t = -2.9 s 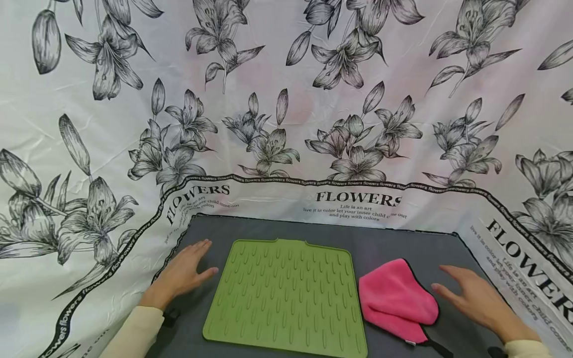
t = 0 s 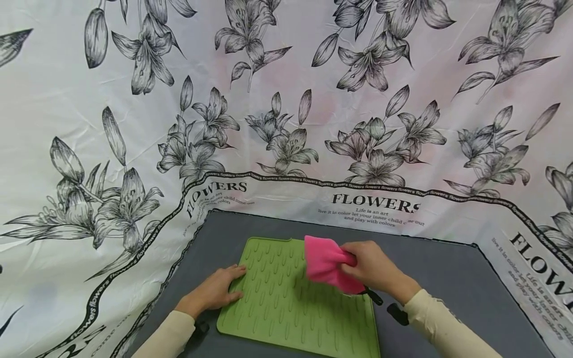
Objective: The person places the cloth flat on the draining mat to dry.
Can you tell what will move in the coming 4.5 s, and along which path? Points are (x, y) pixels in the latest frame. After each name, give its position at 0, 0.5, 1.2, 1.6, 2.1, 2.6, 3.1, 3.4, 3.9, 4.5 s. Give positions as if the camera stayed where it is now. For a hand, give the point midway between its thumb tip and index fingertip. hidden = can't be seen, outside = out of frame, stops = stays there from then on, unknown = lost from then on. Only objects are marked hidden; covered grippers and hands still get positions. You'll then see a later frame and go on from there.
pink cloth with black trim: (330, 265) (306, 282) (312, 284) (316, 283) (316, 283) (313, 283) (302, 279) (295, 275) (299, 292) (299, 291)
right hand: (347, 263) (318, 285) (332, 273) (343, 268) (344, 274) (345, 291) (337, 273) (328, 267) (334, 296) (340, 276)

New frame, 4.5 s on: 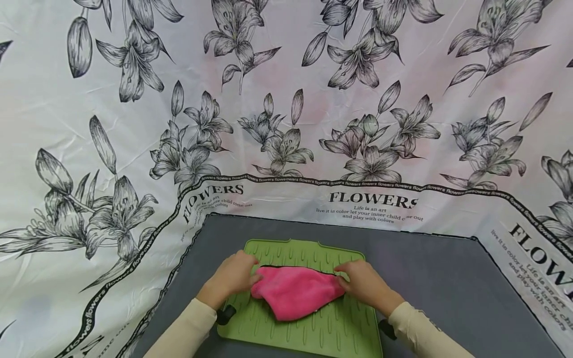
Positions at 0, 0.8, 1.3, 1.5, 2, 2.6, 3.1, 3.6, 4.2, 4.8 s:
pink cloth with black trim: (298, 291) (296, 292) (294, 277) (295, 271) (298, 275) (297, 275) (297, 275) (297, 273) (299, 271) (299, 291)
left hand: (265, 272) (266, 278) (262, 250) (264, 239) (266, 251) (262, 262) (268, 290) (273, 287) (273, 283) (273, 312)
right hand: (339, 275) (337, 284) (338, 261) (339, 253) (339, 258) (333, 272) (326, 296) (322, 294) (341, 296) (330, 337)

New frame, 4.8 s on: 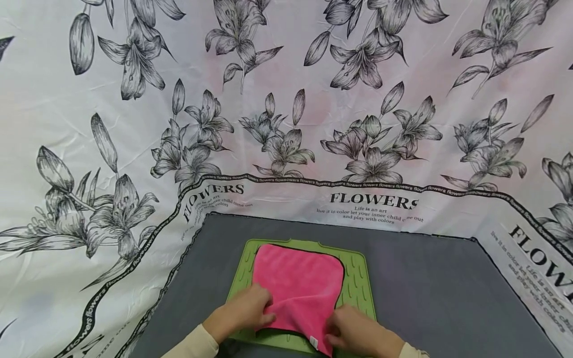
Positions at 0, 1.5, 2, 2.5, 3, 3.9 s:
left hand: (274, 312) (265, 258) (268, 253) (265, 259) unknown
right hand: (330, 337) (339, 267) (341, 256) (343, 262) (341, 285) (334, 329)

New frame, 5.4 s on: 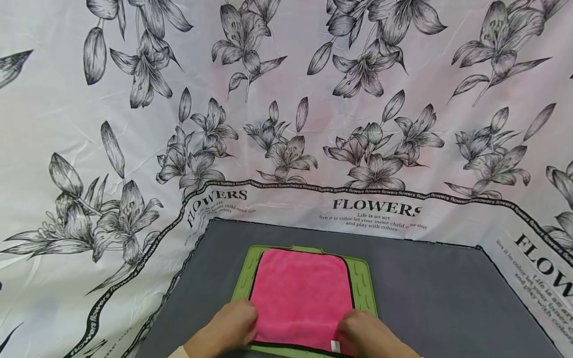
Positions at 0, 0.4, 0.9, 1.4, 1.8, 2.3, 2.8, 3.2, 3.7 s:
left hand: (256, 326) (256, 330) (258, 330) (261, 316) (263, 288) (267, 259) (271, 252) stops
right hand: (348, 340) (350, 343) (350, 347) (350, 329) (350, 293) (351, 273) (346, 263) stops

